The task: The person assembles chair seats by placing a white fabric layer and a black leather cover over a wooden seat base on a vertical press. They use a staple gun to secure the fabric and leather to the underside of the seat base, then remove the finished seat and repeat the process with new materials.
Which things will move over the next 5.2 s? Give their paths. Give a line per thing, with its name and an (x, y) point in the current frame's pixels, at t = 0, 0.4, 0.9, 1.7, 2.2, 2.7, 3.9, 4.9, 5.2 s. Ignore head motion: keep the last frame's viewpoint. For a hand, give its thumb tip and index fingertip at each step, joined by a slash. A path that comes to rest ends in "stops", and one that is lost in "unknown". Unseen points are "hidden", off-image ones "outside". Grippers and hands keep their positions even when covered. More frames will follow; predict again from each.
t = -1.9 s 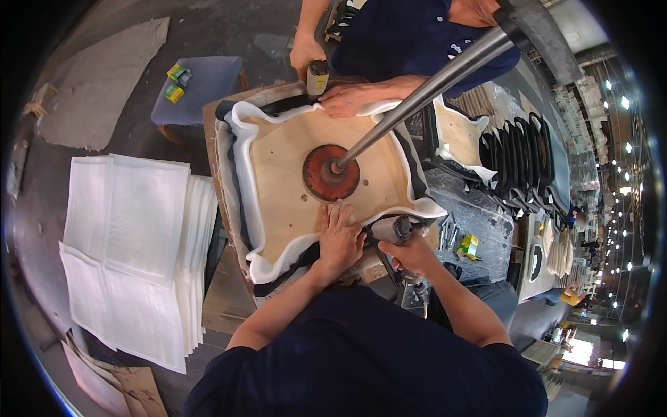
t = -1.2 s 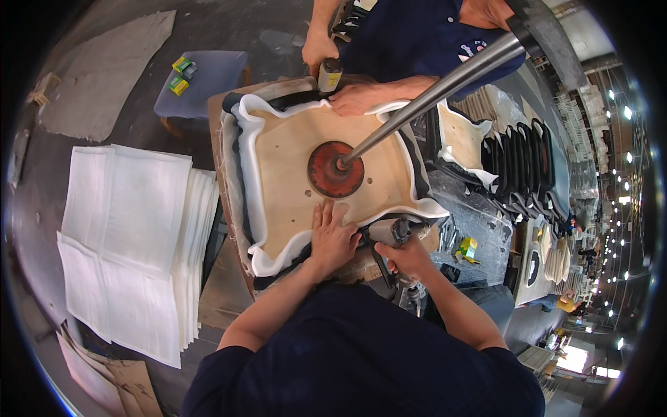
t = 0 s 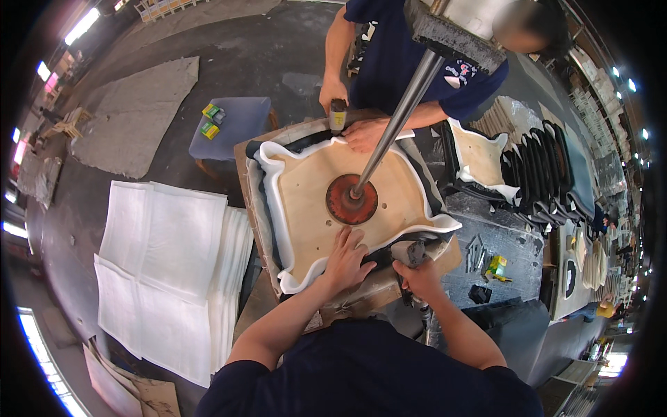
grey pneumatic staple gun: (407, 256) (409, 253) (405, 257) (401, 254) (392, 258) (391, 264) (384, 266) (418, 319) (431, 339)
left hand: (372, 265)/(365, 254) (373, 265)/(367, 254) (373, 259)/(370, 254) (369, 262)/(364, 256) (368, 261)/(364, 257) (366, 258)/(365, 258) (355, 264)/(351, 233) (365, 294)/(375, 269) (368, 293)/(375, 263)
right hand: (394, 264)/(399, 266) (396, 258)/(402, 259) (391, 264)/(399, 269) (386, 262)/(393, 263) (378, 266)/(386, 268) (375, 273)/(384, 273) (368, 273)/(376, 275) (402, 316)/(407, 315) (423, 331)/(428, 334)

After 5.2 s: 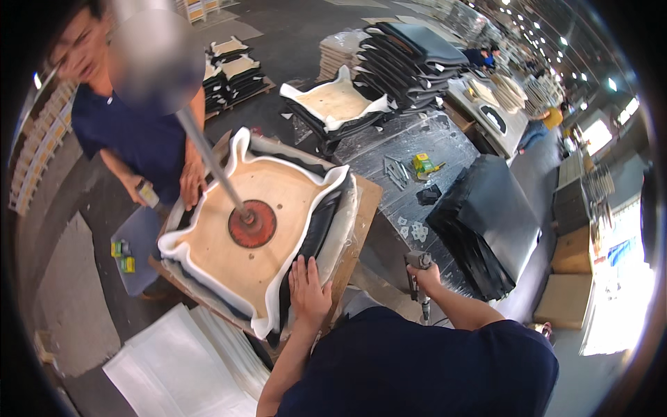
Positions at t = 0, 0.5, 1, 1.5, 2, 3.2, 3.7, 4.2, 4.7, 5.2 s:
grey pneumatic staple gun: (418, 265) (412, 242) (409, 229) (407, 232) (334, 250) (330, 246) (327, 241) (330, 231) (324, 219) (369, 273)
wooden seat with white padding and black cover: (253, 229) (253, 229) (253, 229) (253, 229) (252, 232) (237, 253) (237, 253) (242, 249) stops
padded seat mold on swivel board: (203, 298) (203, 298) (203, 298) (203, 298) (203, 298) (203, 298) (211, 307) (228, 307) (252, 318) (282, 315)
left hand: (329, 281)/(311, 255) (322, 289)/(304, 262) (326, 286)/(307, 258) (327, 282)/(312, 260) (276, 293)/(269, 282) (319, 342)/(338, 329) outside outside outside (276, 312)/(266, 300)
right hand: (405, 266)/(413, 264) (402, 246)/(411, 240) (403, 236)/(407, 234) (396, 235)/(399, 230) (326, 267)/(330, 250) (320, 264)/(325, 240) (320, 258)/(324, 229) (324, 246)/(331, 221) (319, 232)/(325, 209) (360, 286)/(362, 277)

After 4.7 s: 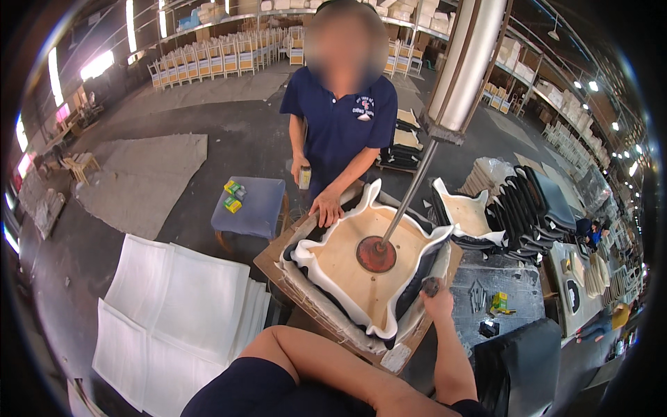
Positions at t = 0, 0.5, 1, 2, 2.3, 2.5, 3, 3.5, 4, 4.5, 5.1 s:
grey pneumatic staple gun: (430, 287) (437, 338) (413, 341) (437, 327) (440, 323) (440, 325) (438, 327) (433, 312) (430, 310) stops
padded seat mold on swivel board: (323, 312) (350, 324) (359, 324) (309, 252) stops
left hand: outside (353, 318)/(355, 305) (358, 310)/(355, 309) (379, 327)/(380, 319) (402, 323)/(400, 316) (405, 324)/(401, 319) (409, 319)/(405, 317) (411, 316)/(406, 313) (408, 316)/(404, 312) (410, 315)/(407, 311) (370, 324)/(366, 314)
right hand: (421, 292)/(435, 280) (426, 342)/(430, 338) (401, 347)/(414, 330) (427, 332)/(437, 316) (429, 329)/(439, 313) (431, 330)/(440, 314) (427, 331)/(429, 332) (421, 314)/(423, 318) (419, 313)/(424, 320) (418, 312)/(421, 318) (414, 309)/(418, 313)

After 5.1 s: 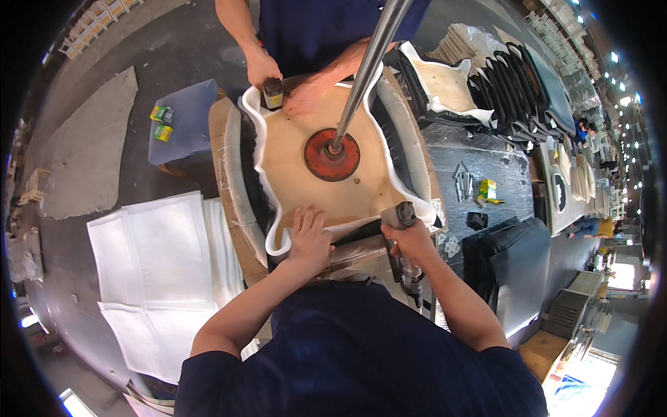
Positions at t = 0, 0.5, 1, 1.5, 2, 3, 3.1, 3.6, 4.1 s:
grey pneumatic staple gun: (398, 220) (400, 216) (406, 217) (365, 238) (360, 232) (404, 225) (401, 222) (401, 222) (396, 221)
left hand: (332, 249)/(324, 237) (330, 248)/(322, 240) (335, 243)/(327, 240) (335, 236)/(329, 237) (335, 238)/(331, 236) (378, 224)/(376, 216) (377, 224)/(376, 216) (373, 227)/(368, 221) (364, 232)/(358, 224)
right hand: (382, 226)/(387, 227) (384, 224)/(391, 224) (388, 223)/(396, 228) (349, 244)/(354, 246) (343, 241)/(351, 245) (390, 232)/(395, 238) (387, 229)/(394, 234) (386, 231)/(393, 235) (379, 232)/(388, 234)

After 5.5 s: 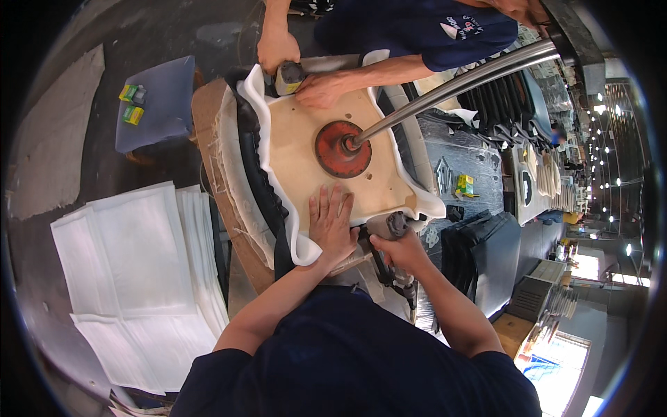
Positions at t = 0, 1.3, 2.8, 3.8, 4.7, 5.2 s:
grey pneumatic staple gun: (387, 228) (391, 236) (412, 270) (428, 237) (432, 222) (432, 219)
left hand: (355, 228)/(350, 193) (341, 226)/(346, 187) outside/(513, 415) (363, 223)/(361, 222) (356, 236)/(356, 231) (357, 231)/(356, 227)
right hand: (372, 236)/(377, 240) (374, 239)/(377, 242) (401, 265)/(403, 263) (419, 231)/(422, 234) (431, 209)/(428, 213) (418, 224)/(424, 226)

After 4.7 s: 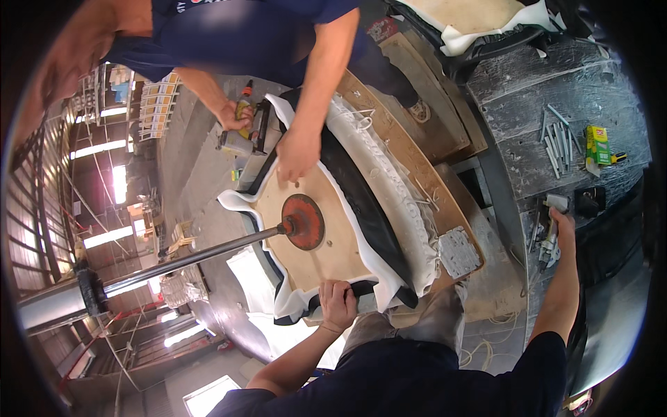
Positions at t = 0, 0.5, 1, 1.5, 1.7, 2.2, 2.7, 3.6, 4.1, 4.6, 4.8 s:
black leather sheet: (610, 281) (610, 281) (610, 281) (610, 281) (610, 281) (610, 281) (610, 281) (610, 281) (624, 313) (624, 314) (625, 319)
left hand: (350, 289)/(349, 285) (353, 285)/(350, 281) (354, 281)/(352, 279) (355, 280)/(353, 277) (359, 288)/(356, 286) (374, 305)/(367, 298) (374, 304)/(378, 301) (380, 286)/(387, 271) (390, 279)/(397, 263) (394, 278)/(399, 263) (396, 277)/(400, 264)
right hand: (550, 202)/(551, 205) (525, 232)/(540, 230) (470, 221)/(476, 222) (472, 218)/(480, 217) (475, 218)/(483, 216) (499, 230)/(505, 221) (472, 322)/(475, 324) (582, 326)/(583, 324) (584, 333)/(582, 332) (582, 355)/(581, 351) (585, 357)/(582, 355)

